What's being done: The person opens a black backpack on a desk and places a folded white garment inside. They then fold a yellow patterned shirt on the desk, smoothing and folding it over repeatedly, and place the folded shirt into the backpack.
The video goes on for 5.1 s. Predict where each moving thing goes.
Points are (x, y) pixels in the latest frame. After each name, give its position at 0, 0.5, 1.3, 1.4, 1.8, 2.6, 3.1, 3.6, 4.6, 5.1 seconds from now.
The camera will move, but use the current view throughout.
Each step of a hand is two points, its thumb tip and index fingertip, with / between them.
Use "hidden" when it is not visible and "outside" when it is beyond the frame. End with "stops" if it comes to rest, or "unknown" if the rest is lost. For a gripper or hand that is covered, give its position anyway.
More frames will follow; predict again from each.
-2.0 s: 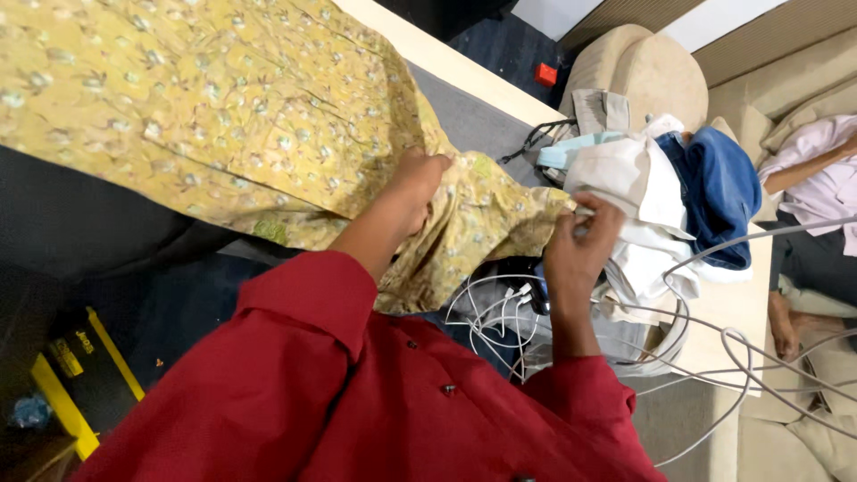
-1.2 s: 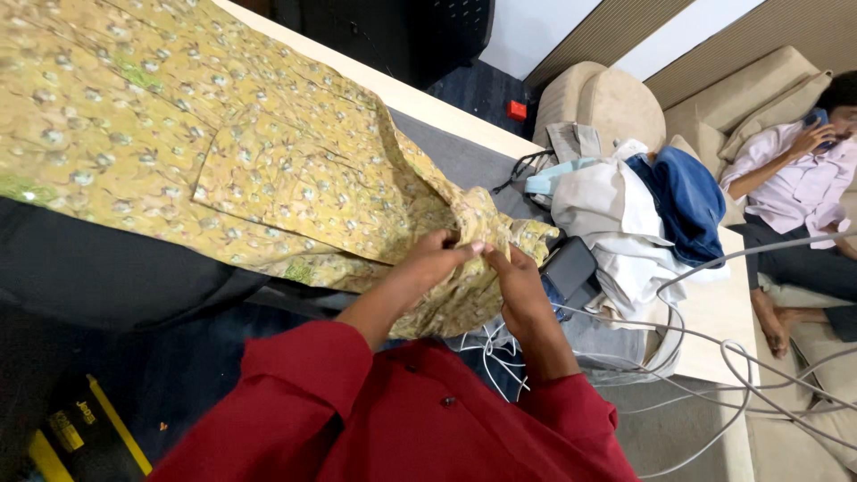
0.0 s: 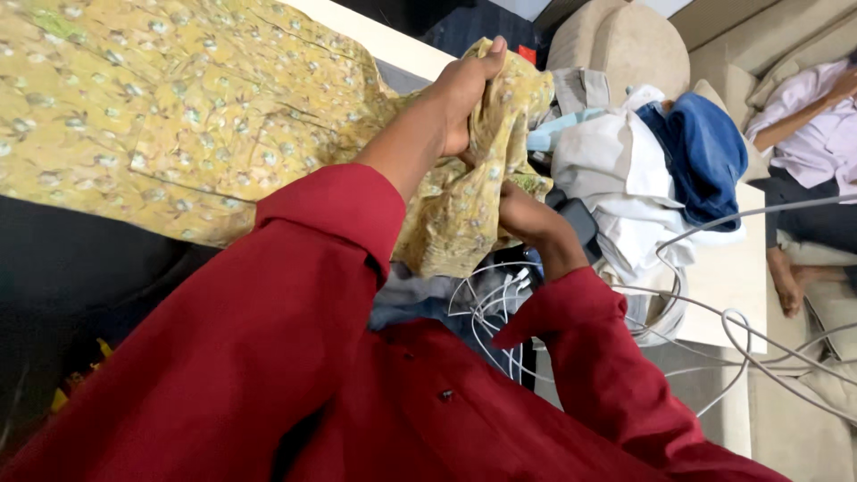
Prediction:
yellow floral patterned shirt: (201, 114) (194, 107) (283, 137) (284, 140) (276, 158) (304, 155) (236, 130) (194, 141) (180, 146) (185, 159)
left hand: (497, 41)/(517, 74) (453, 37)/(433, 34) (482, 170)/(473, 131) (482, 158)/(476, 119) (496, 167)/(495, 160) (477, 249)/(469, 245) (489, 227)/(482, 211) (407, 208)/(383, 174) (421, 190)/(409, 167) (435, 244)/(430, 234)
right hand: (475, 196)/(459, 174) (529, 175)/(521, 145) (580, 218)/(574, 190) (576, 224)/(567, 196) (568, 216)/(561, 193) (526, 254)/(523, 243) (513, 253)/(527, 248) (505, 218)/(512, 217) (455, 195)/(443, 183) (478, 175)/(474, 152)

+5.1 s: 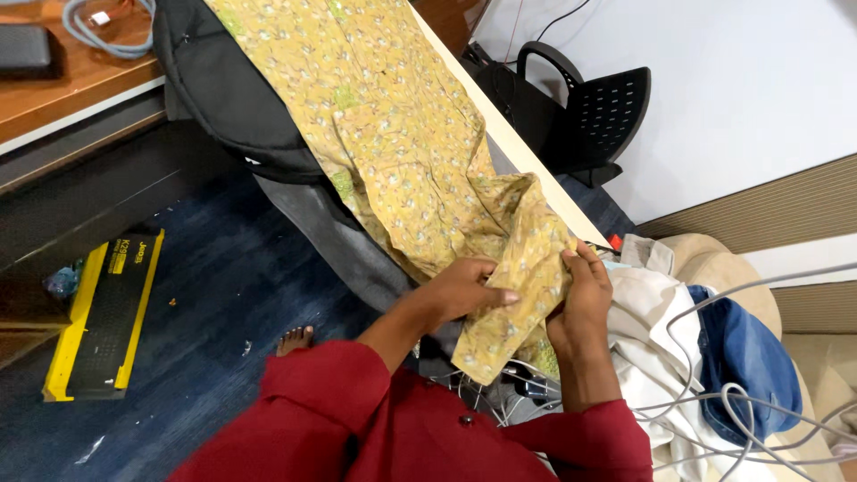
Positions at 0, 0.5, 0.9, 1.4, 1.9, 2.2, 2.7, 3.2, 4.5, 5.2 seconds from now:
yellow floral patterned shirt: (395, 147) (392, 139) (378, 131) (392, 122) (393, 126) (396, 101) (395, 97) (377, 103) (370, 90) (375, 88)
left hand: (513, 282)/(509, 281) (478, 235)/(481, 236) (462, 346)/(453, 340) (392, 250)/(397, 252) (380, 173)/(389, 179) (387, 138)/(395, 144) (390, 116)/(395, 122) (388, 130)/(394, 137) (411, 128)/(408, 127) (403, 33)/(395, 40)
right hand: (568, 253)/(571, 240) (528, 266)/(513, 263) (506, 247)/(503, 242) (470, 272)/(480, 267) (471, 250)/(476, 254) (485, 173)/(488, 169) (490, 153)/(511, 136) (479, 150)/(500, 152) (450, 120)/(453, 114) (445, 138)/(438, 112)

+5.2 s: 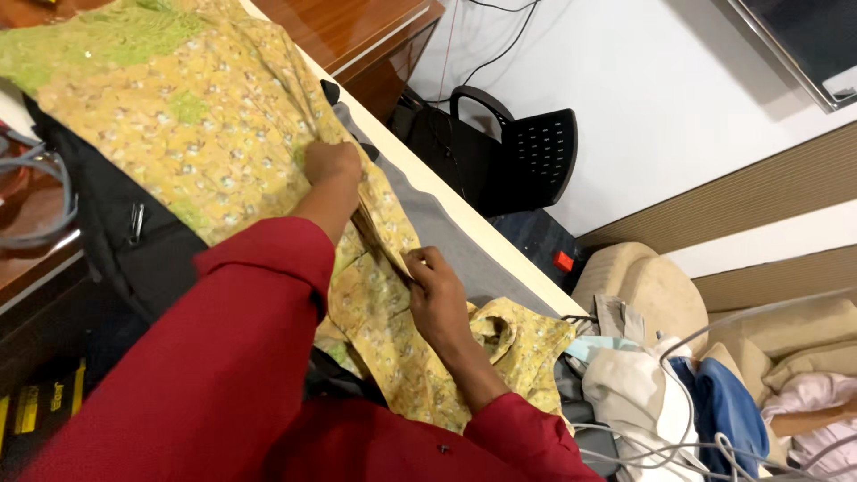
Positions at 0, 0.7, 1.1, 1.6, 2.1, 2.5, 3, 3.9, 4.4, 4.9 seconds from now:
yellow floral patterned shirt: (328, 228) (312, 219) (311, 218) (300, 211) (302, 206) (307, 206) (312, 201) (331, 241) (328, 232) (314, 264)
left hand: (344, 152)/(335, 155) (296, 57)/(261, 58) (162, 3)/outside (63, 39)/(37, 32) (34, 35)/(7, 26) (216, 41)/(205, 9) (383, 229)/(365, 239) (196, 95)/(150, 56) (106, 127)/(74, 81) (273, 200)/(246, 164)
right hand: (418, 283)/(406, 260) (445, 288)/(430, 265) (458, 301)/(443, 271) (466, 307)/(454, 270) (478, 298)/(470, 264) (470, 298)/(457, 270) (485, 285)/(483, 263) (428, 342)/(405, 323) (429, 341)/(411, 323) (449, 350)/(445, 320)

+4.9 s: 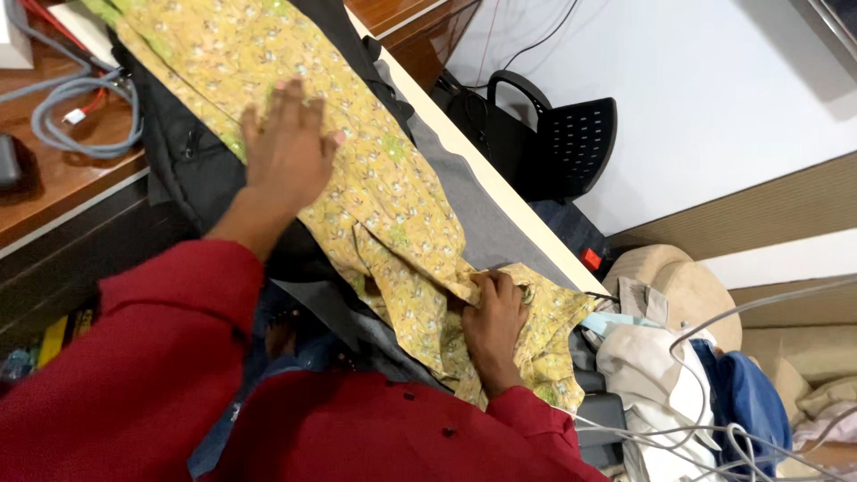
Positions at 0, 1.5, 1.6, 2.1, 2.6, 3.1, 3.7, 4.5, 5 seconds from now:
yellow floral patterned shirt: (362, 201) (413, 256) (411, 266) (428, 266) (457, 288) (454, 280) (452, 324) (443, 309) (425, 299)
left hand: (334, 132)/(314, 98) (452, 374)/(458, 361) (465, 375)/(469, 364) (449, 323)/(434, 289) (430, 269)/(412, 245) (497, 353)/(487, 338) (505, 455)/(504, 432) (465, 454)/(460, 441) (361, 478)/(361, 460)
right hand: (476, 308)/(476, 278) (533, 349)/(550, 326) (528, 358)/(539, 339) (581, 284)/(601, 278) (636, 305)/(635, 298) (633, 296)/(624, 291) (605, 318)/(624, 301) (524, 354)/(519, 340) (524, 354)/(520, 339)

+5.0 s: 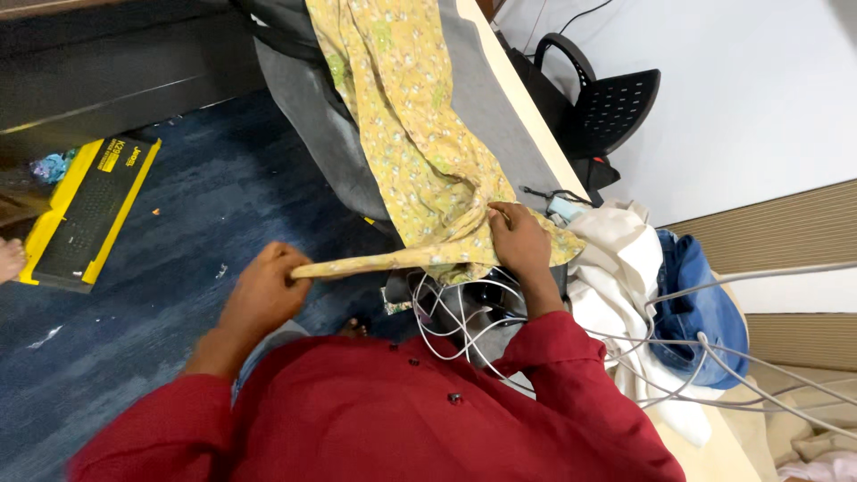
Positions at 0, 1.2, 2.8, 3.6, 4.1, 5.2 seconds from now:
yellow floral patterned shirt: (408, 120) (391, 58) (431, 147) (410, 99) (390, 78) (380, 19)
left hand: (309, 274)/(313, 263) (411, 103)/(414, 128) (432, 81)/(432, 50) (440, 213)/(436, 213) (329, 133)/(332, 135) outside
right hand: (493, 214)/(493, 207) (455, 177)/(450, 163) (541, 218)/(543, 221) (453, 223)/(465, 197) (447, 174)/(453, 169) (433, 30)/(433, 48)

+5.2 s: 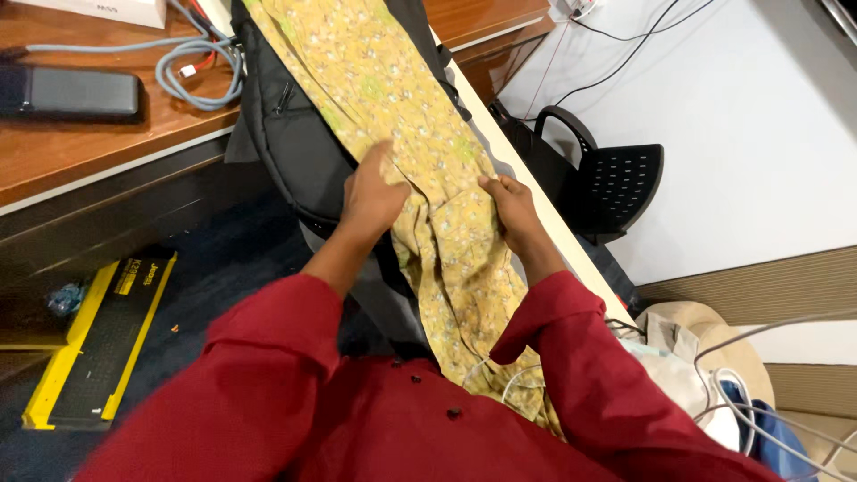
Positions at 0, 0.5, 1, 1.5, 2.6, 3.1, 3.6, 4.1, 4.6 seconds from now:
yellow floral patterned shirt: (435, 187) (410, 186) (402, 191) (404, 222) (400, 211) (413, 246) (412, 225) (407, 199) (422, 214)
left hand: (404, 185)/(379, 140) (362, 178)/(346, 184) (363, 175)/(311, 138) (326, 117)/(278, 97) (300, 99)/(321, 88) (326, 101)/(304, 79) (340, 118)/(317, 93) (297, 42)/(292, 16) (331, 149)/(352, 137)
right hand: (482, 184)/(481, 195) (477, 159)/(481, 161) (442, 186)/(444, 199) (438, 116)/(442, 113) (412, 76)/(400, 81) (435, 85)/(426, 82) (423, 69)/(424, 43) (429, 41)/(437, 19) (460, 109)/(460, 103)

